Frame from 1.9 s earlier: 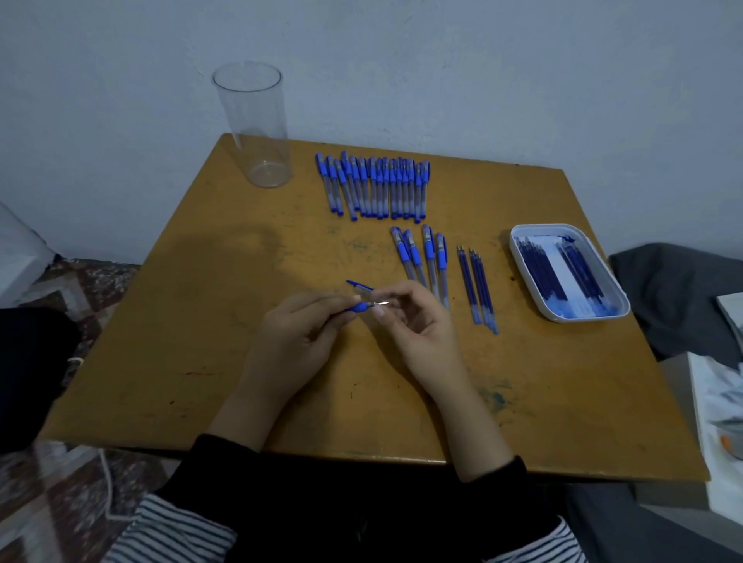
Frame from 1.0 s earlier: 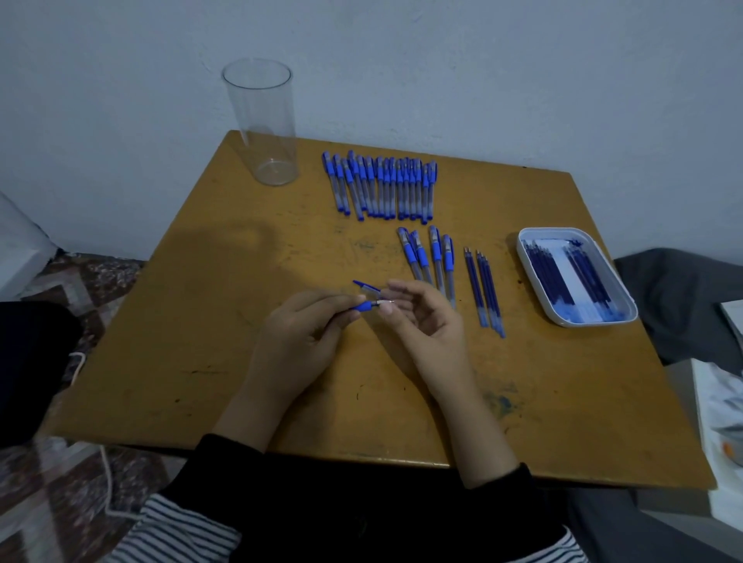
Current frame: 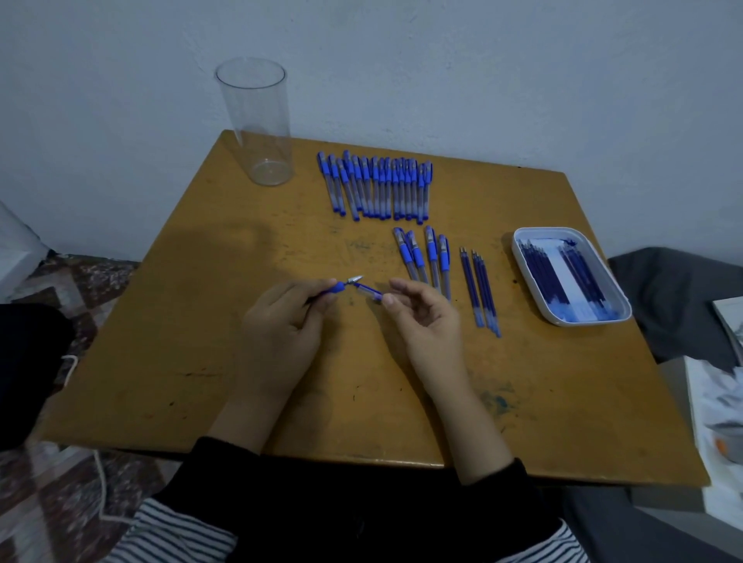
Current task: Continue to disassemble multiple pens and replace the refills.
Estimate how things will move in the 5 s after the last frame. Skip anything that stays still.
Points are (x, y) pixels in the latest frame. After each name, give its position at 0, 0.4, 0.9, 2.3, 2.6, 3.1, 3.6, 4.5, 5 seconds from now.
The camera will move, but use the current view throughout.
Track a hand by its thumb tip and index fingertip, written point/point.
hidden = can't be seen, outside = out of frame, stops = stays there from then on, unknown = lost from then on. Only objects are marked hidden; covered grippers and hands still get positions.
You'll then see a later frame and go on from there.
blue gel pen: (322, 295) (312, 290) (315, 294) (325, 300) (326, 299) (332, 297) (371, 288) (402, 256) (403, 260)
blue and clear pen cap: (370, 293) (367, 291) (367, 280) (364, 285) (363, 285) (368, 280) (390, 246) (394, 227) (391, 233)
left hand: (325, 294)/(329, 282) (317, 291)/(324, 277) (323, 294)/(330, 282) (325, 296)/(332, 285) (323, 295)/(331, 285) (327, 292)/(333, 281) (343, 277)/(352, 257) (365, 251)/(355, 220) (365, 252)/(354, 224)
right hand: (386, 298)/(392, 279) (372, 297)/(374, 280) (381, 290)/(380, 278) (372, 292)/(378, 289) (371, 293)/(378, 289) (377, 288)/(384, 285) (393, 241)/(395, 236) (393, 220)/(391, 213) (390, 226)/(388, 222)

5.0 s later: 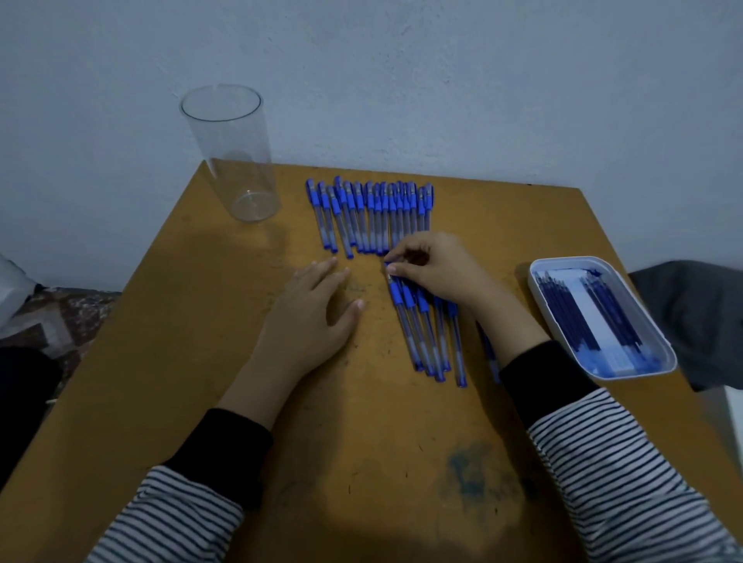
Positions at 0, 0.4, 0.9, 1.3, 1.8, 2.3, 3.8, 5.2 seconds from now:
blue gel pen: (428, 214) (428, 214) (432, 218) (435, 220) (438, 224) (365, 255) (353, 360) (294, 333)
blue and clear pen cap: (430, 193) (430, 193) (430, 193) (430, 193) (425, 192) (347, 201) (378, 343) (358, 341)
left hand: (360, 298)/(348, 263) (364, 249)/(356, 224) (372, 243)/(358, 207) (372, 245)/(358, 209) (362, 237)/(361, 211) (348, 244)/(342, 213) (356, 365)/(358, 331) (305, 332)/(306, 300)
right hand: (388, 264)/(386, 259) (438, 221)/(438, 212) (430, 229)/(428, 216) (432, 227)/(434, 216) (444, 235)/(441, 226) (378, 288)/(375, 264) (378, 337)/(385, 319) (369, 331)/(368, 315)

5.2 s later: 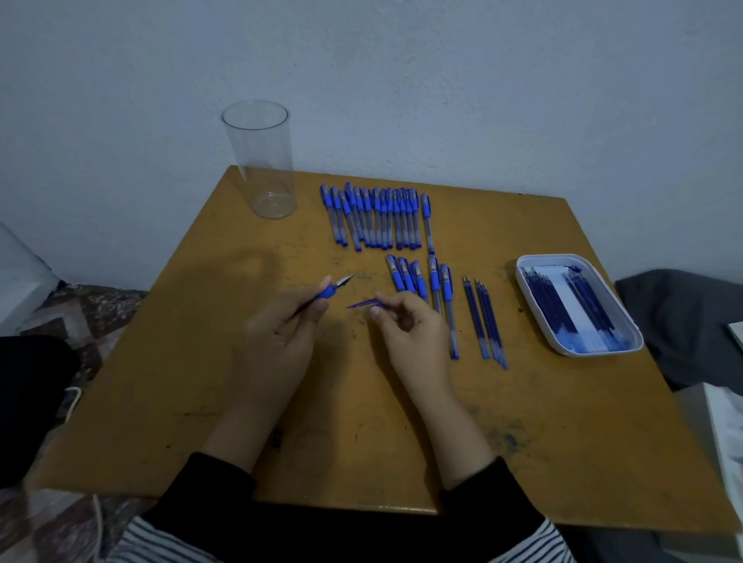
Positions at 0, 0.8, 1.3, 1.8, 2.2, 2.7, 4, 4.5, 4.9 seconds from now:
blue gel pen: (313, 302) (323, 316) (322, 322) (332, 331) (330, 332) (331, 332) (331, 332) (312, 323) (314, 324)
blue and clear pen cap: (368, 304) (365, 316) (356, 315) stops
small silver pen tip cone: (344, 281) (355, 304) (357, 307) (361, 321) (365, 320) (367, 324) (369, 323) (368, 329) (365, 333)
left hand: (323, 301)/(324, 275) (326, 316)/(333, 301) (327, 323)/(334, 305) (332, 331)/(341, 314) (334, 330)/(342, 315) (334, 333)/(344, 318) (333, 333)/(342, 317) (313, 323)/(324, 306) (314, 326)/(326, 309)
right hand: (375, 308)/(375, 294) (365, 319)/(364, 304) (374, 309)/(372, 292) (364, 322)/(356, 314) (363, 319)/(361, 318) (361, 325)/(360, 312) (369, 325)/(366, 318) (372, 330)/(364, 318) (364, 335)/(360, 319)

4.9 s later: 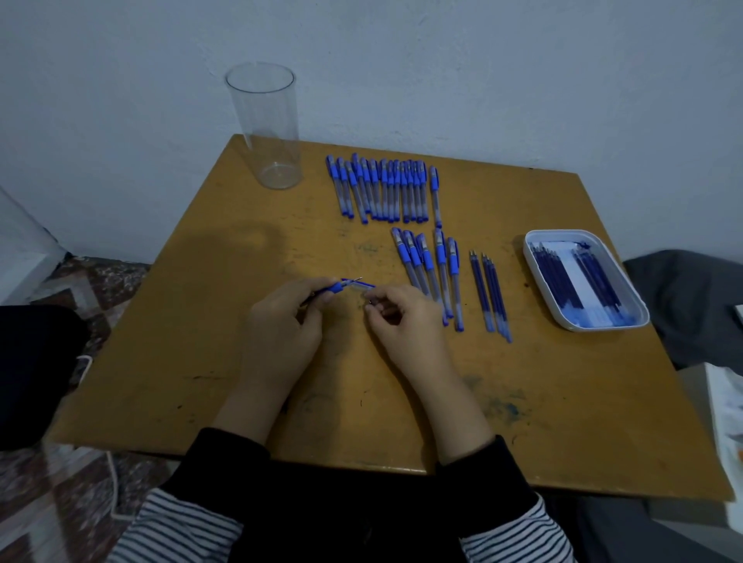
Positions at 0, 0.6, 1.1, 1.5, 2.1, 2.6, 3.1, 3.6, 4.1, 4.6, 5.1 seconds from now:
blue gel pen: (319, 294) (331, 299) (332, 299) (333, 297) (391, 282) (449, 286) (447, 286) (462, 287) (484, 296) stops
blue ink refill: (351, 281) (369, 290) (379, 276) (387, 274) (510, 272) (518, 302) (502, 305) (513, 302) stops
left hand: (320, 295)/(332, 279) (337, 300)/(345, 285) (339, 299)/(345, 283) (340, 298)/(343, 279) (404, 281)/(408, 265) (461, 285)/(465, 266) (463, 284)/(466, 267) (477, 285)/(479, 269) (495, 296)/(500, 279) stops
right hand: (369, 305)/(365, 290) (366, 298)/(372, 270) (400, 276)/(414, 253) (407, 272)/(411, 253) (511, 254)/(514, 227) (518, 278)/(513, 259) (500, 281)/(498, 267) (527, 273)/(519, 260) (583, 288)/(576, 278) stops

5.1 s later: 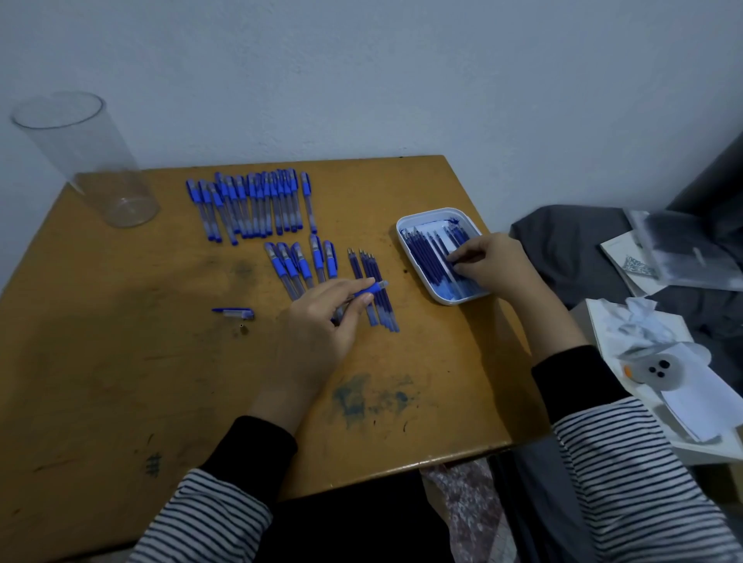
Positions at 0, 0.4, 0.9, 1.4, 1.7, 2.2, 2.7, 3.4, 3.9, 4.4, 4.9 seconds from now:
blue gel pen: (355, 297) (355, 297) (350, 293) (346, 291) (346, 290) (338, 288) (303, 298) (254, 313) (186, 334) (181, 341) (182, 340)
small silver pen tip cone: (244, 330) (244, 330) (244, 330) (244, 330) (244, 330) (244, 330) (244, 330) (244, 330) (244, 330) (238, 326) (238, 310)
blue ink refill: (449, 258) (454, 250) (425, 239) (414, 243) (410, 244) (392, 243) (350, 260) (283, 295) (223, 311) (217, 319) (217, 319)
left hand: (366, 295)/(367, 277) (365, 296)/(366, 276) (360, 291)/(357, 274) (355, 288)/(353, 270) (353, 289)/(350, 270) (348, 283)/(345, 263) (314, 292)/(313, 271) (261, 313)/(258, 291) (194, 331)/(195, 313) (187, 340)/(191, 320) (188, 340)/(191, 321)
right hand: (455, 265)/(447, 258) (457, 263)/(449, 257) (426, 251)/(419, 231) (410, 248)/(414, 233) (407, 248)/(410, 233) (382, 259)/(384, 237) (350, 265)/(345, 252) (288, 302)/(282, 284) (254, 325)/(249, 307) (239, 327)/(238, 318) (245, 311)/(236, 299)

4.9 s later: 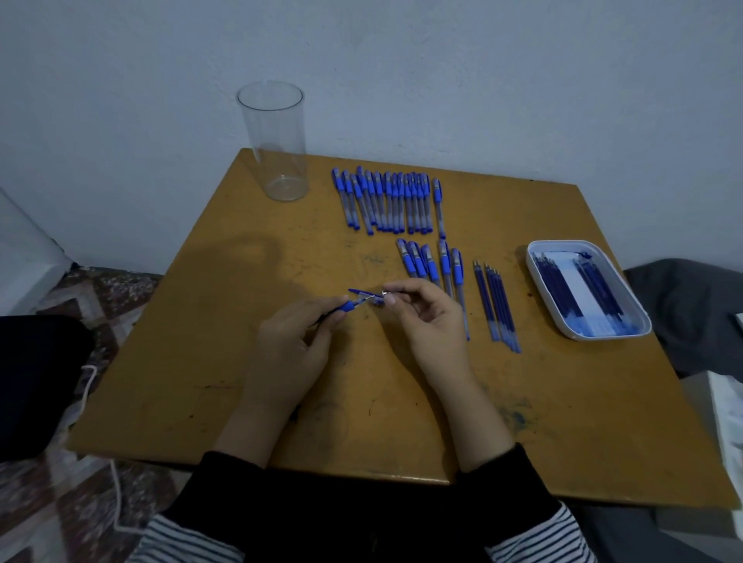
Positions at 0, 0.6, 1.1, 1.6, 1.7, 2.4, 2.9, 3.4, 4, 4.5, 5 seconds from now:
blue gel pen: (332, 311) (339, 317) (342, 319) (342, 319) (341, 318) (340, 320) (341, 316) (318, 306) (320, 308) stops
small silver pen tip cone: (382, 296) (368, 309) (369, 312) (371, 310) (374, 308) (373, 310) (371, 308) (346, 293) (349, 297) hidden hidden
left hand: (337, 312)/(342, 296) (342, 319)/(348, 304) (345, 321)/(350, 306) (346, 320)/(349, 307) (345, 320)/(348, 306) (347, 321)/(348, 308) (342, 318)/(345, 306) (319, 307)/(325, 296) (322, 309)/(330, 299) (326, 308)/(332, 295) (320, 308)/(328, 293)
right hand: (388, 298)/(384, 285) (371, 306)/(363, 308) (374, 307)/(369, 295) (375, 308)/(368, 297) (375, 311)/(370, 294) (373, 313)/(369, 297) (375, 311)/(371, 297) (375, 300)/(377, 284) (389, 295)/(380, 281) (371, 298)/(376, 283) (367, 303)/(370, 294)

